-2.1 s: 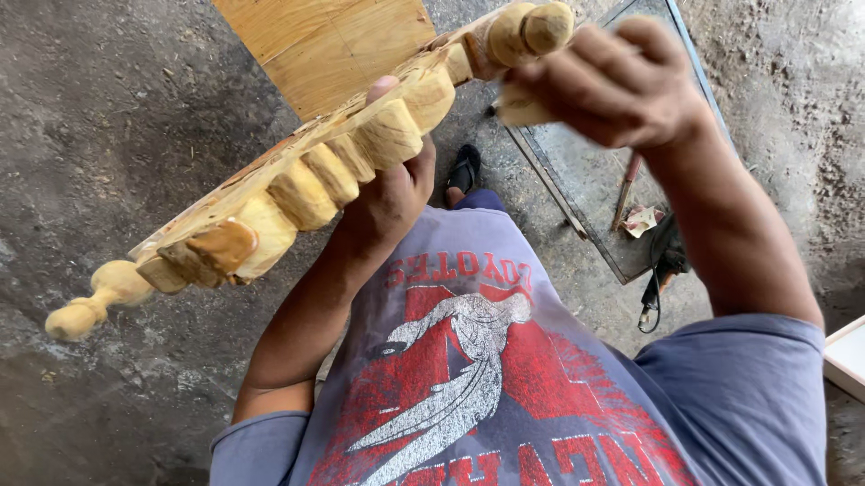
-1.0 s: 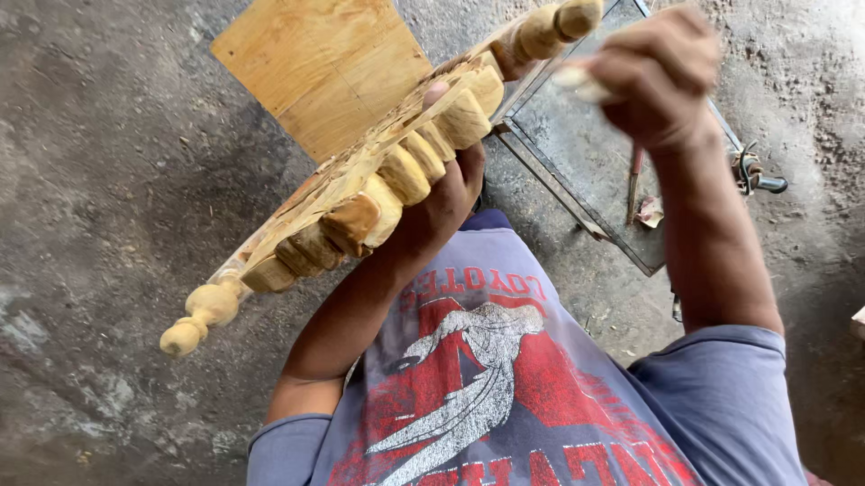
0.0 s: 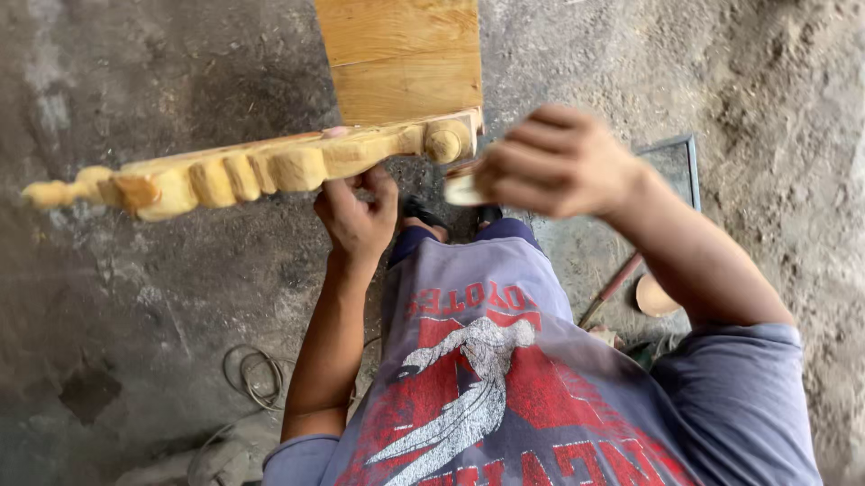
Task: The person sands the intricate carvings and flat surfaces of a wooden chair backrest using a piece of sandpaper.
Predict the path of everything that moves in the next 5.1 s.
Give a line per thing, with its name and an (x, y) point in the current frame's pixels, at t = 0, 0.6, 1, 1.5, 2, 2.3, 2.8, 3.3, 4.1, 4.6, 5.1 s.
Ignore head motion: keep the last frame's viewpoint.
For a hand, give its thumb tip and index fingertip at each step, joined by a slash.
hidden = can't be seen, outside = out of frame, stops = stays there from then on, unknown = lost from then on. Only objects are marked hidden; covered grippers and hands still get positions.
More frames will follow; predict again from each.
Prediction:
folded reddish sandpaper: (465, 184) (532, 135) outside outside (418, 60) (442, 103) (379, 73) (380, 71) (457, 97) (454, 78) (460, 136)
left hand: (375, 170)/(339, 133) (371, 162)/(333, 125) (377, 171)/(335, 150) (445, 157)/(384, 172) (471, 136)/(425, 172) (467, 142)/(422, 171) (459, 100)/(439, 154) (457, 116)/(450, 163) (462, 124)/(440, 184) (463, 127)/(438, 181) (468, 115)/(442, 183)
right hand: (490, 175)/(514, 176) (533, 137)/(551, 135) (543, 0)/outside outside (439, 87)/(433, 60) (445, 115)/(435, 84) (391, 74)/(378, 60) (405, 78)/(408, 66) (482, 125)/(478, 127) (464, 110)/(451, 107) (482, 138)/(468, 123)

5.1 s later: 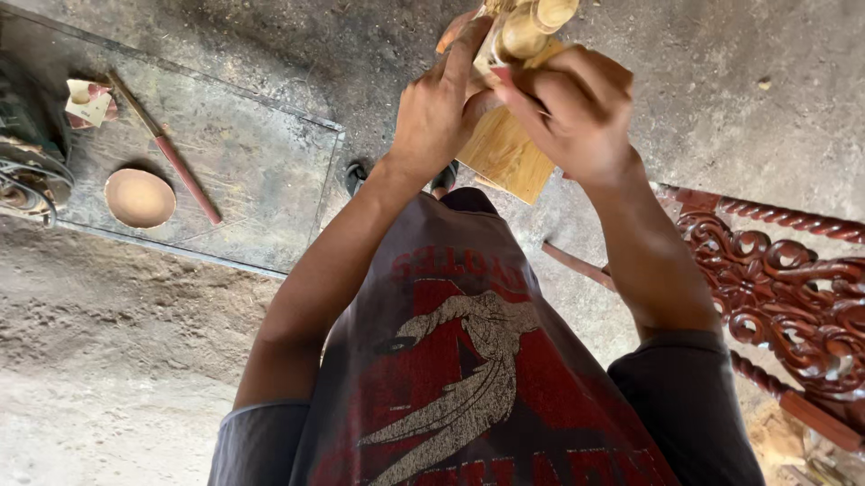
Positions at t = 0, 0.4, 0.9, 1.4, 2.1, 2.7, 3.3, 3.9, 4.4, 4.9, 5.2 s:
folded reddish sandpaper: (524, 65) (523, 105) (538, 76) (555, 91) (483, 97) (519, 116) (620, 44) (567, 136) (567, 71) (545, 85) (544, 97)
left hand: (505, 98)/(478, 21) (504, 97)/(479, 20) (500, 97)/(477, 21) (507, 93)/(472, 26) (492, 103)/(477, 43) (495, 99)/(472, 55) (519, 90)/(481, 24) (543, 154)/(528, 164) (490, 89)/(491, 35) (498, 78)/(500, 39) (495, 84)/(495, 43)
right hand: (507, 84)/(527, 82) (524, 89)/(544, 83) (535, 86)/(571, 78) (547, 76)/(565, 73) (511, 85)/(504, 60) (536, 97)/(519, 80) (597, 59)/(611, 29) (559, 147)/(554, 138) (563, 55)/(543, 53) (563, 72)/(539, 73) (558, 89)/(546, 80)

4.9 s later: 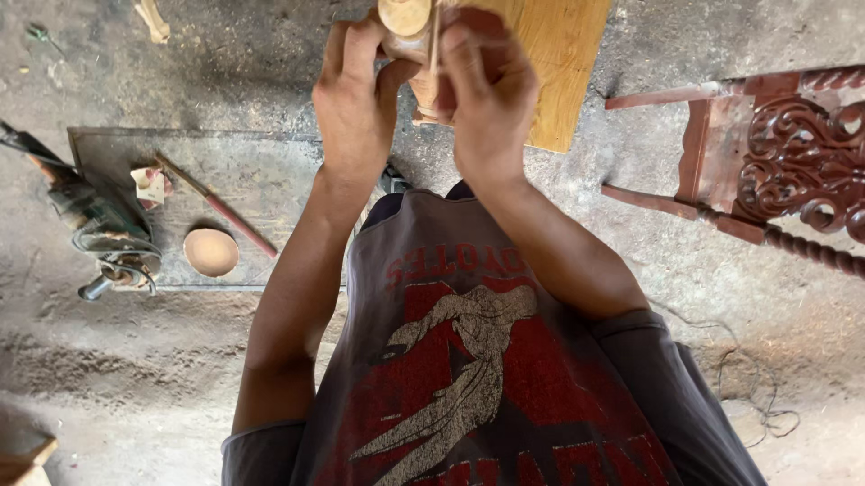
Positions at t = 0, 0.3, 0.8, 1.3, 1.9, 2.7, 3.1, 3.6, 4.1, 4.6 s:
folded reddish sandpaper: (453, 47) (454, 61) (462, 58) (497, 1) outside outside outside outside outside (462, 66)
left hand: (415, 55)/(388, 18) (416, 62)/(387, 23) (414, 56)/(388, 25) (411, 53)/(383, 30) (445, 42)/(394, 25) (431, 43)/(386, 27) (434, 50)/(376, 37) (430, 50)/(370, 31) (433, 57)/(376, 32) (418, 70)/(376, 41)
right hand: (460, 28)/(447, 35) (460, 49)/(454, 40) (446, 55)/(443, 45) (462, 20)/(456, 22) outside outside outside/(463, 2) outside outside (450, 76)/(440, 65)

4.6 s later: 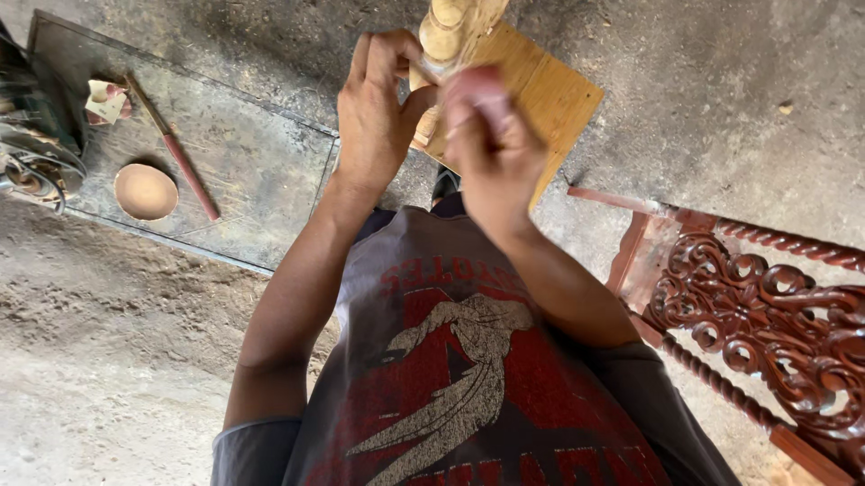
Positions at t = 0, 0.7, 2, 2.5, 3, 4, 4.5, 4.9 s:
folded reddish sandpaper: (477, 97) (495, 24) (478, 94) (461, 72) (516, 10) (441, 185) (482, 160) (475, 89)
left hand: (436, 88)/(412, 49) (442, 87)/(410, 43) (434, 74)/(412, 38) (454, 112)/(402, 30) (448, 102)/(417, 48) (398, 195)/(402, 200) (424, 158)/(412, 144) (443, 89)/outside
right hand: (465, 101)/(459, 90) (480, 47)/(477, 49) (474, 87)/(462, 82) (444, 78)/(478, 80) (484, 41)/(496, 34) (438, 187)/(436, 173) (468, 169)/(458, 174) (481, 87)/(481, 84)

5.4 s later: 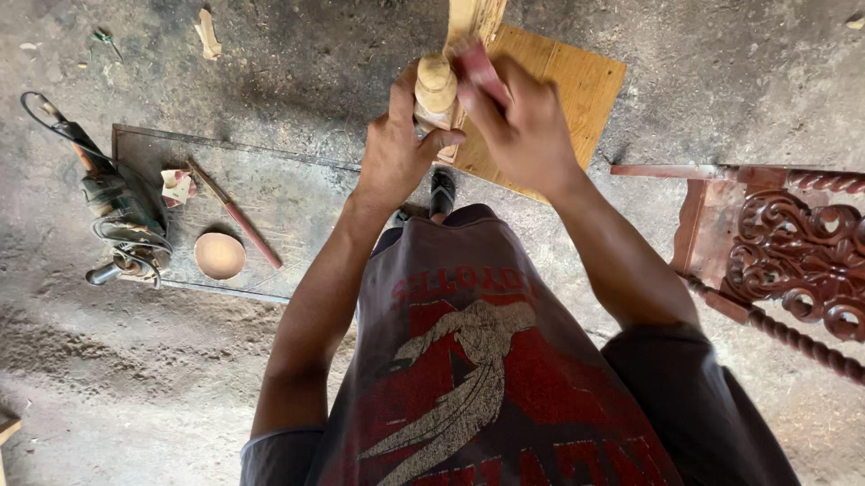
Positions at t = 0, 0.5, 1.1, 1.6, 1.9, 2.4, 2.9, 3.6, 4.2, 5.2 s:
folded reddish sandpaper: (478, 70) (504, 99) (521, 99) (477, 146) (405, 175) (423, 137) (391, 166) (417, 35) (408, 80) (384, 75)
left hand: (463, 140)/(414, 68) (458, 143)/(419, 76) (432, 102)/(455, 65) (442, 75)/(468, 73) (447, 73)/(470, 60) (454, 64)/(481, 63) (433, 61)/(472, 48) outside outside outside
right hand: (471, 96)/(478, 99) (479, 124)/(473, 127) (508, 115)/(502, 98) (462, 140)/(467, 142) (406, 164)/(397, 169) (411, 123)/(429, 142) (427, 129)/(421, 131) (413, 29)/(423, 32) (400, 76)/(421, 67) (383, 61)/(391, 91)

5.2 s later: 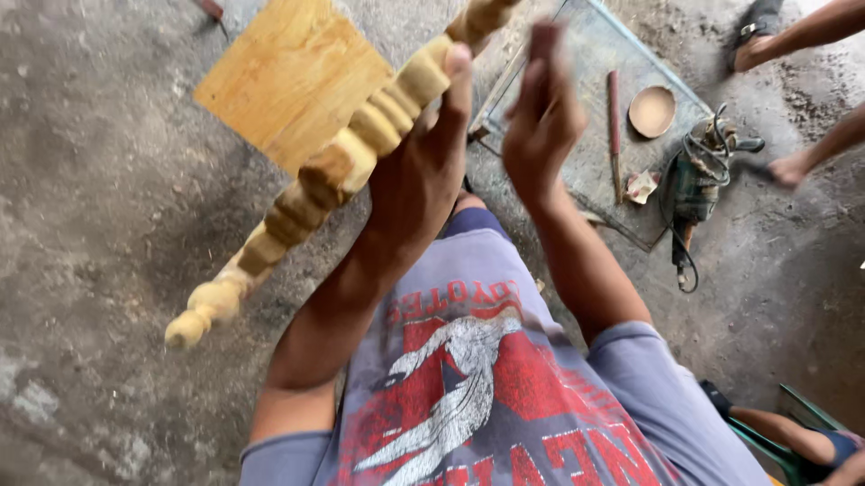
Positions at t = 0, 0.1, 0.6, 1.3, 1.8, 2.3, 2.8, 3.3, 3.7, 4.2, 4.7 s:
folded reddish sandpaper: (545, 54) (493, 66) (434, 251) (293, 298) (254, 305) (245, 312) (289, 300) (266, 381) (349, 301) (484, 188) (488, 98)
left hand: (437, 113)/(452, 62) (440, 110)/(449, 68) (427, 267)/(409, 256) (235, 348)/(169, 330) (209, 341)/(170, 346) (197, 342)/(158, 331) (204, 337)/(168, 328) (207, 348)/(175, 342) (342, 317)/(337, 297) (464, 196)/(455, 195) (462, 172)/(429, 125)
right hand: (535, 72)/(549, 32) (488, 85)/(490, 54) (452, 253)/(434, 240) (307, 305)/(293, 293) (261, 308)/(233, 298) (245, 323)/(234, 315) (290, 310)/(264, 307) (294, 375)/(245, 373) (362, 331)/(353, 324) (481, 207)/(477, 175) (500, 110)/(506, 103)

